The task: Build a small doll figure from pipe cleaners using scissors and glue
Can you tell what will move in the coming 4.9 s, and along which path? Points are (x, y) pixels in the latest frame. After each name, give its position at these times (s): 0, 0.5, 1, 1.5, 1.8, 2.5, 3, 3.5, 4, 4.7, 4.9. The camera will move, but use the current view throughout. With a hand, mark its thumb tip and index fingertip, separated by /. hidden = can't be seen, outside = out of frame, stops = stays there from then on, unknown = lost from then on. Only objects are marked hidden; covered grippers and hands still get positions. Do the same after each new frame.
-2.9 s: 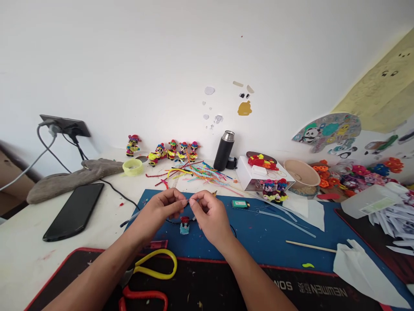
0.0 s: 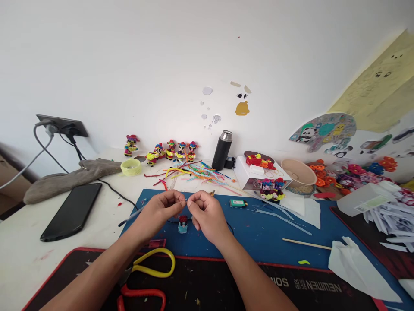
left hand: (189, 201)/(184, 206) (189, 202)/(184, 206) (188, 203)/(183, 207) (189, 204)/(183, 207) (189, 204)/(184, 207) (186, 196)/(185, 197) (187, 197)/(186, 198) (190, 200)/(186, 205) (189, 200)/(184, 207) stops

